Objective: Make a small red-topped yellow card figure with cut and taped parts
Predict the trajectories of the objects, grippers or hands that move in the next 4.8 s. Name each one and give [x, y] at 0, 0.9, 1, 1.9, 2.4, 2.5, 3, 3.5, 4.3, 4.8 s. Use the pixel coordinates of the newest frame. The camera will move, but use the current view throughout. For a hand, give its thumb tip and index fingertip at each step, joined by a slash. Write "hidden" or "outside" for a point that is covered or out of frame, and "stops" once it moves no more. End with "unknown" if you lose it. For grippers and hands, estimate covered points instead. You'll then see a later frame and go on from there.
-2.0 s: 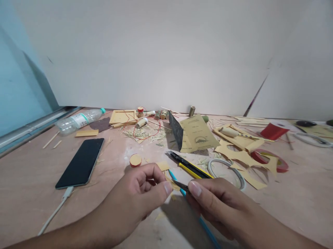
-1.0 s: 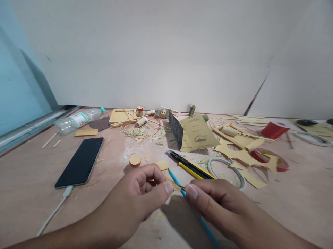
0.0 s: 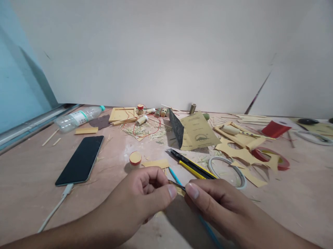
pink-handled thread snips: [184, 188] [189, 177] [200, 182] [197, 173] [184, 183] stops
small yellow card piece: [180, 191] [178, 188] [179, 188] [180, 193] [173, 180] [172, 177] [176, 184] stops
left hand: [180, 184]/[166, 196] [179, 182]/[165, 193] [179, 181]/[167, 194] [182, 192]/[173, 201] [175, 178]/[169, 202] [174, 175]/[170, 200] [179, 187]/[182, 213] [179, 185]/[180, 211] stops
right hand: [181, 181]/[202, 214] [187, 172]/[198, 202] [179, 186]/[193, 200] [187, 174]/[195, 201] [184, 173]/[195, 207] [185, 174]/[195, 208] [183, 177]/[194, 212] [182, 176]/[193, 210] [182, 178]/[194, 210] [183, 179]/[197, 213]

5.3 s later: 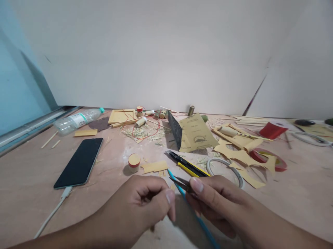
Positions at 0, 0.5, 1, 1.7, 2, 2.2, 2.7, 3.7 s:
pink-handled thread snips: [187, 187] [186, 196] [186, 198] [186, 197] [186, 197] [185, 197] [185, 198] [189, 180]
small yellow card piece: [173, 188] [174, 196] [174, 196] [175, 196] [174, 195] [174, 195] [174, 196] [179, 201]
left hand: [179, 188]/[173, 216] [186, 199]/[161, 229] [186, 203]/[161, 231] [184, 200]/[163, 230] [185, 200]/[164, 232] [183, 199]/[165, 232] [182, 200]/[164, 234] [189, 201]/[188, 211]
right hand: [188, 173]/[201, 215] [185, 188]/[210, 224] [185, 187]/[206, 224] [186, 189]/[205, 228] [187, 189]/[207, 226] [185, 189]/[204, 227] [185, 189]/[212, 226] [186, 172]/[194, 208]

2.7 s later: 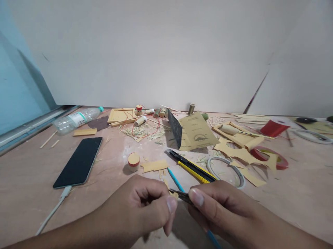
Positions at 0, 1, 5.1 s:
pink-handled thread snips: [186, 198] [189, 179] [192, 204]
small yellow card piece: [174, 196] [179, 201] hidden
left hand: [182, 200]/[164, 234] [189, 201]/[188, 210] [166, 175]/[164, 176]
right hand: [185, 189]/[212, 226] [186, 171]/[194, 207] unknown

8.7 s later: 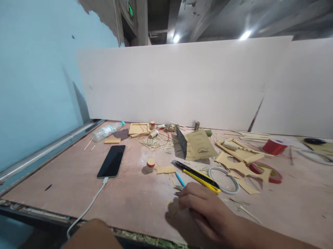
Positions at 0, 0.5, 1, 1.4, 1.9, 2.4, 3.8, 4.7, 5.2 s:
thin white tape roll: [224, 180] [224, 180] [226, 181] [227, 164] [228, 162] [227, 158] [190, 158] [183, 166] [188, 165]
right hand: [188, 206]/[181, 214] [199, 174]/[190, 173] [212, 167]/[213, 166] [223, 151]/[222, 155] [223, 149]/[214, 150] [222, 145]/[214, 147] [195, 157]/[190, 154] [189, 163]/[189, 165] [193, 153]/[194, 159]

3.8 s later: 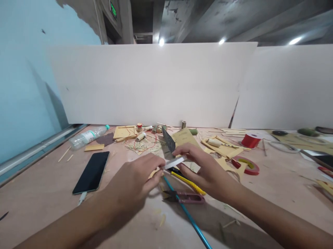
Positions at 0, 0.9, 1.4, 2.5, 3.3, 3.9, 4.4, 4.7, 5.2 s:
thin white tape roll: [175, 163] [165, 168] [170, 168] [174, 178] [181, 185] [183, 182] [186, 182] [186, 189] [183, 192]
left hand: [162, 173]/[167, 173] [158, 175]/[164, 176] [161, 178]/[164, 178] [164, 171]/[165, 178] [162, 174]/[166, 171] [150, 160]/[152, 165] [150, 156]/[154, 157] [162, 176]/[167, 177] [155, 169]/[157, 174]
right hand: [180, 161]/[175, 157] [175, 168]/[174, 170] [178, 156]/[179, 162] [177, 164]/[171, 166] [163, 182]/[169, 211] [163, 182]/[171, 213] [163, 179]/[168, 206] [165, 180]/[168, 204] [161, 181]/[168, 203]

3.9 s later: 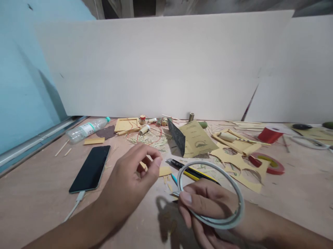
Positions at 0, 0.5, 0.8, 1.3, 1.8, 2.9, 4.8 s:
thin white tape roll: [211, 194] [214, 193] [212, 202] [209, 208] [183, 193] [208, 229] [184, 180]
left hand: [157, 158]/[159, 165] [157, 153]/[161, 154] [173, 178]/[179, 180] [163, 168]/[166, 175] [178, 173]/[177, 179] [177, 176]/[175, 190] [174, 164]/[167, 161]
right hand: [175, 187]/[185, 225] [175, 182]/[181, 216] [177, 183]/[180, 211] [172, 185]/[180, 209] [183, 171]/[186, 185] [175, 196]/[183, 197] unknown

